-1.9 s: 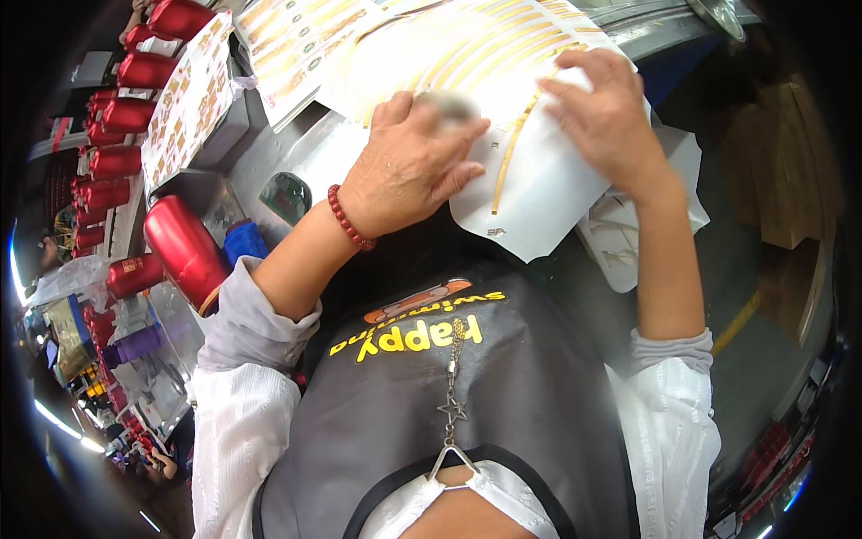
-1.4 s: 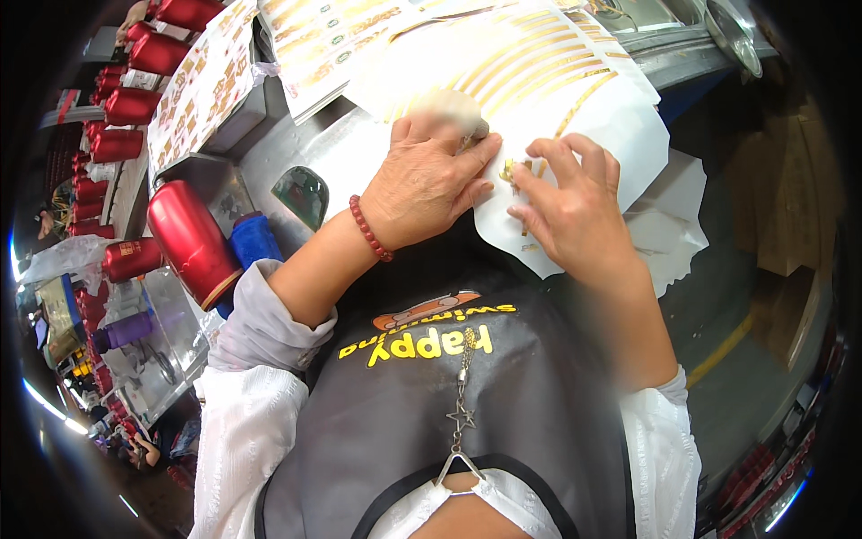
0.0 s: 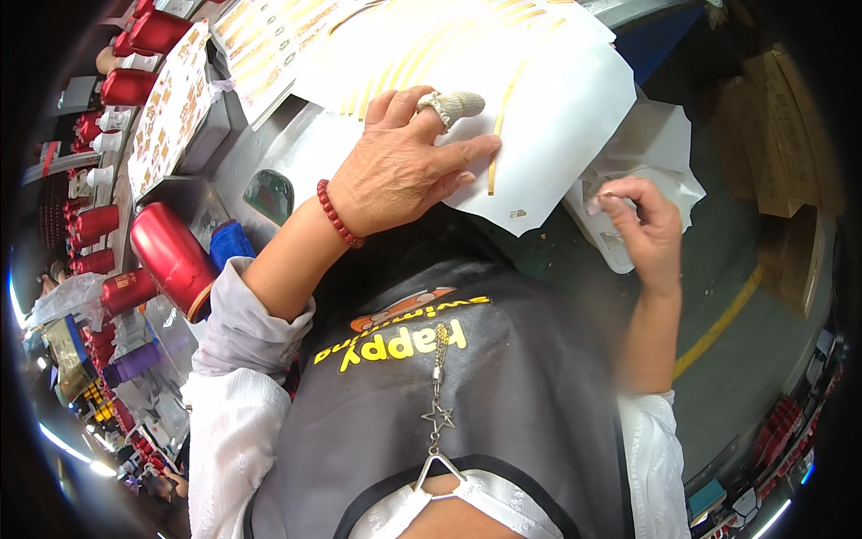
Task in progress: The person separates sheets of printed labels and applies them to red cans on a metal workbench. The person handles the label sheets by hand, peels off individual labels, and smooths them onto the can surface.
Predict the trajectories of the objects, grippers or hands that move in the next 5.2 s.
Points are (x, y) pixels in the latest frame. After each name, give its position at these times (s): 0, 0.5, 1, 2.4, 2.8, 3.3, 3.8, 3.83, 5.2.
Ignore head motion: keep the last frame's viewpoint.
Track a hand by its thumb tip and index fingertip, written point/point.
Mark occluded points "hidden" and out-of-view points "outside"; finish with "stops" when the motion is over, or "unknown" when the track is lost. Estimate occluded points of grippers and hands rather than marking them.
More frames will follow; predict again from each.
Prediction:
white decal sheet with curved gold stripes: (451, 67) (451, 53) (478, 50) (465, 55) (461, 57) (454, 60) (457, 92) (461, 99) (455, 23)
torn piece of white backing paper: hidden hidden hidden hidden hidden (577, 79) (573, 82) (564, 85) (676, 124)
left hand: (459, 172)/(498, 147) (449, 166)/(483, 133) (445, 157)/(482, 109) (560, 8)/(563, 7) (561, 10)/(562, 14) (550, 2)/outside (519, 53)/(538, 42) (519, 56)/(538, 45) (508, 87)/(522, 50)
right hand: (603, 201)/(606, 198) (520, 208)/(512, 216) (707, 176)/(699, 158) (613, 29)/(618, 29) (586, 37)/(582, 30) (580, 117)/(571, 87) (594, 109)/(592, 88) (592, 117)/(587, 92) (692, 156)/(684, 156)

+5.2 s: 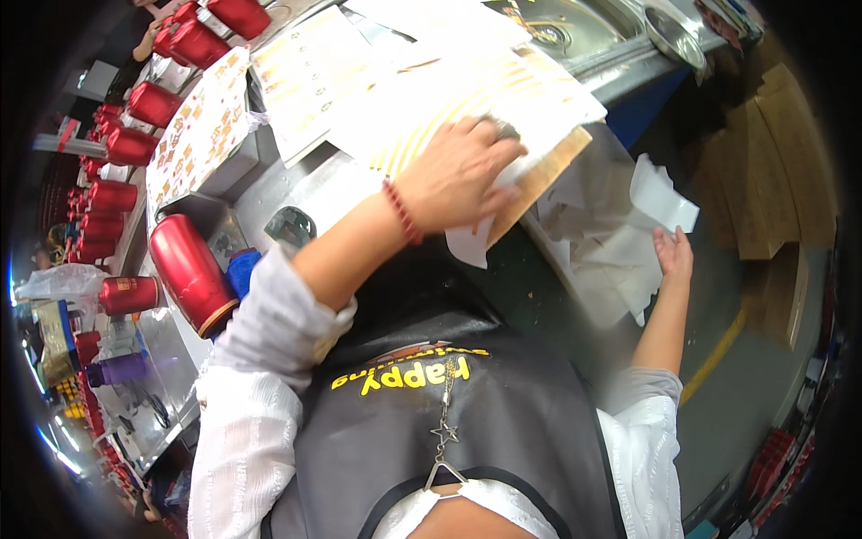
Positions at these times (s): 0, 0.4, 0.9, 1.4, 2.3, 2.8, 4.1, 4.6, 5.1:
white decal sheet with curved gold stripes: (465, 119) (451, 132) (452, 106) (481, 120) (455, 103) (474, 125) (477, 130) (474, 145) (471, 146)
glossy sheet of small gold and pink labels: (438, 20) (438, 20) (438, 20) (438, 20) outside (439, 20) stops
left hand: (506, 184)/(522, 149) (353, 166)/(347, 154) (382, 141)/(388, 132) (404, 143)/(393, 126) (467, 181)/(513, 132) (393, 142)/(393, 129) (421, 122)/(429, 119) (411, 160)/(416, 156) (361, 166)/(338, 127)
right hand: (674, 227)/(667, 226) (550, 69)/(544, 48) (530, 50)/(528, 52) (506, 20)/(510, 16) outside (537, 31)/(539, 23) (555, 64)/(543, 60) (558, 90)/(538, 85) (608, 81)/(606, 70)

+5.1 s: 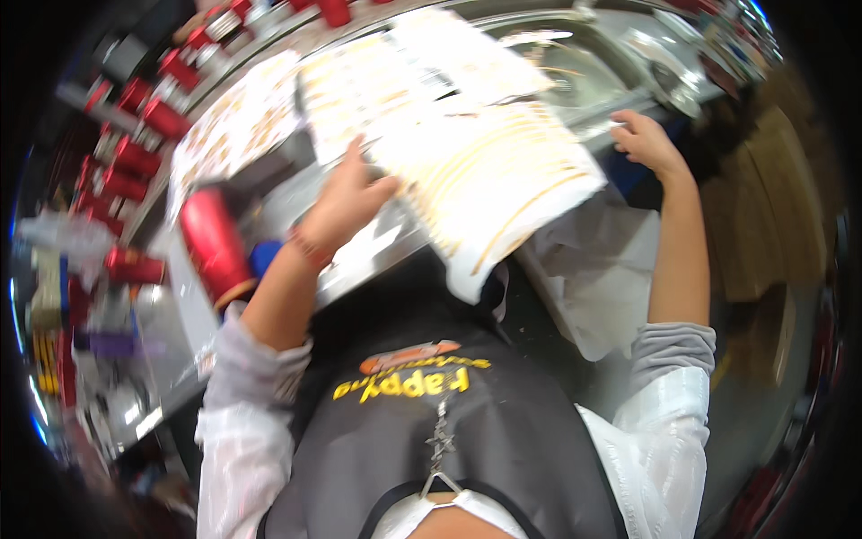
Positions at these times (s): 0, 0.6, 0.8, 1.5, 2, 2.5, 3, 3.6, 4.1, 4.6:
white decal sheet with curved gold stripes: (653, 50) (653, 50) (653, 50) (655, 59) (655, 61) (667, 24) (679, 47) (486, 159) (464, 161) (464, 161)
glossy sheet of small gold and pink labels: (471, 57) (471, 57) (471, 57) (471, 57) (471, 57) (471, 57) (471, 57) (471, 57) (464, 63) (459, 43)
left hand: (395, 180)/(376, 144) (408, 12)/(404, 2) (386, 18)/(380, 10) (371, 31)/(361, 35) (378, 48)/(368, 50) (442, 42)/(436, 41) (591, 47)/(627, 72) (426, 213)/(433, 202) (237, 165)/(250, 135) (165, 290)/(168, 269)
right hand: (611, 130)/(611, 120) (707, 113)/(705, 116) (697, 105)/(694, 110) (681, 105)/(681, 108) (678, 96)/(676, 99) (700, 46)/(695, 43) (775, 67)/(764, 60) (602, 198)/(590, 192) (524, 75)/(530, 82) (515, 49)/(515, 51)

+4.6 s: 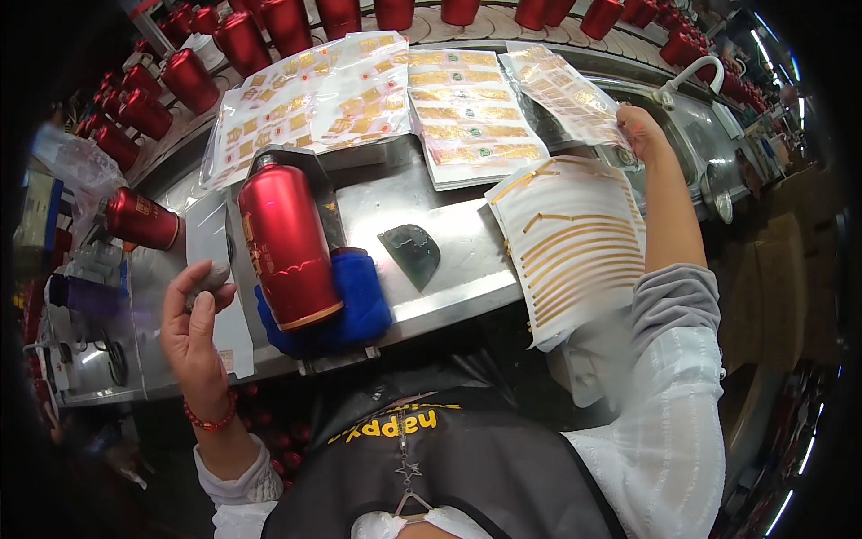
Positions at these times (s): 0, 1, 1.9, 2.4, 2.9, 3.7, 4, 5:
white decal sheet with curved gold stripes: (572, 243) (572, 243) (582, 252) (583, 235) (582, 226) (577, 233) (571, 232) (585, 236)
left hand: (207, 293)/(210, 262) (330, 339)/(260, 275) (307, 323)/(250, 290) (515, 322)/(522, 304) (543, 290)/(576, 263) (554, 282)/(560, 275) (549, 284)/(561, 274) (401, 338)/(399, 330)
right hand: (614, 119)/(611, 120) (430, 258)/(413, 219) (600, 305)/(580, 314) (613, 297)/(586, 301) (604, 299)/(595, 295) (573, 304)/(568, 297) (561, 315)/(553, 305) (482, 328)/(479, 321)

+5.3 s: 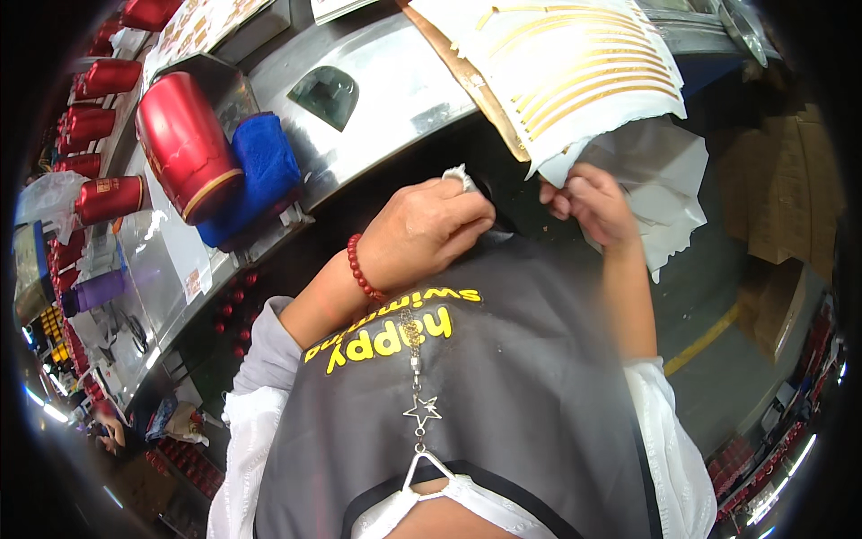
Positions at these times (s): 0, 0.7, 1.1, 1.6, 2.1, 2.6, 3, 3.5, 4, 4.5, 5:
white decal sheet with curved gold stripes: (572, 61) (566, 37) (574, 47) (517, 19) stops
red bottle with gold characters: (187, 146) (187, 146) (187, 146) (187, 146) (187, 146) (187, 146) (189, 137) (200, 130) (205, 135) (213, 152) (210, 171)
dark green scraper: (326, 96) (326, 96) (326, 96) (326, 96) (326, 96) (326, 96) (327, 91) (334, 67) hidden hidden hidden
left hand: (471, 214)/(474, 207) (504, 135)/(501, 133) (419, 19)/(424, 5) outside outside (259, 167)/(236, 141) (249, 200)/(164, 180) (241, 190)/(167, 166) (248, 191)/(170, 166) (254, 215)/(182, 190) (234, 226)/(179, 208)
right hand: (561, 175)/(539, 175) (602, 147)/(586, 133) (604, 131)/(600, 121) (596, 132)/(591, 106) (627, 135)/(623, 122) (450, 91)/(433, 68) (350, 102)/(321, 62) (328, 67)/(323, 42) outside outside outside

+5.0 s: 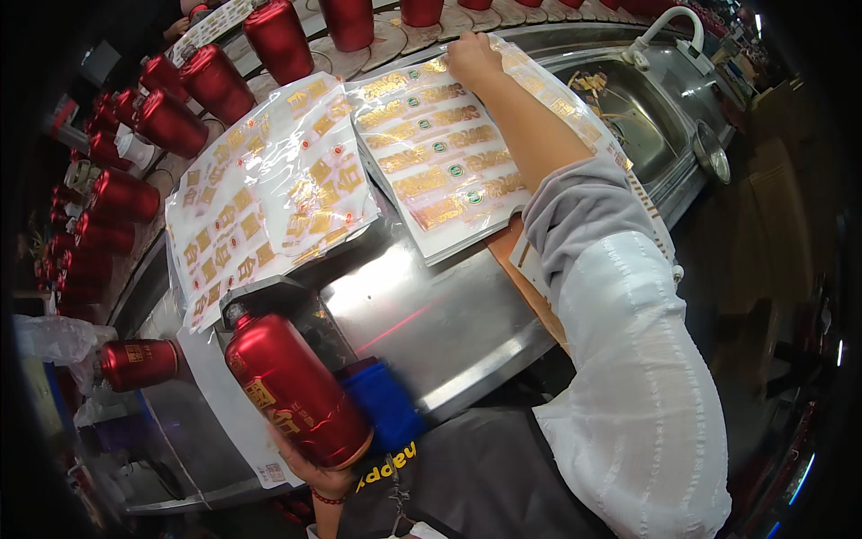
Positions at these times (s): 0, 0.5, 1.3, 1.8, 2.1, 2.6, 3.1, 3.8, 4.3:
gold decal strip with green emblem: hidden (411, 43) (240, 446) (339, 407) (342, 405) (338, 406) (340, 403) (344, 397) (334, 416)
left hand: (337, 440)/(265, 418) (357, 435)/(272, 406) (274, 502)/(198, 419) (299, 433)/(305, 433) (301, 430)/(307, 432) (298, 427)/(306, 429) (298, 425)/(308, 425) (301, 424)/(309, 424) (321, 439)/(315, 435)
right hand: (448, 58)/(456, 53) (409, 13)/(414, 11) (229, 478)/(241, 434) (388, 374)/(410, 368) (389, 374)/(408, 371) (381, 378)/(399, 377) (380, 375)/(399, 374) (389, 358)/(389, 350) (381, 408)/(341, 409)

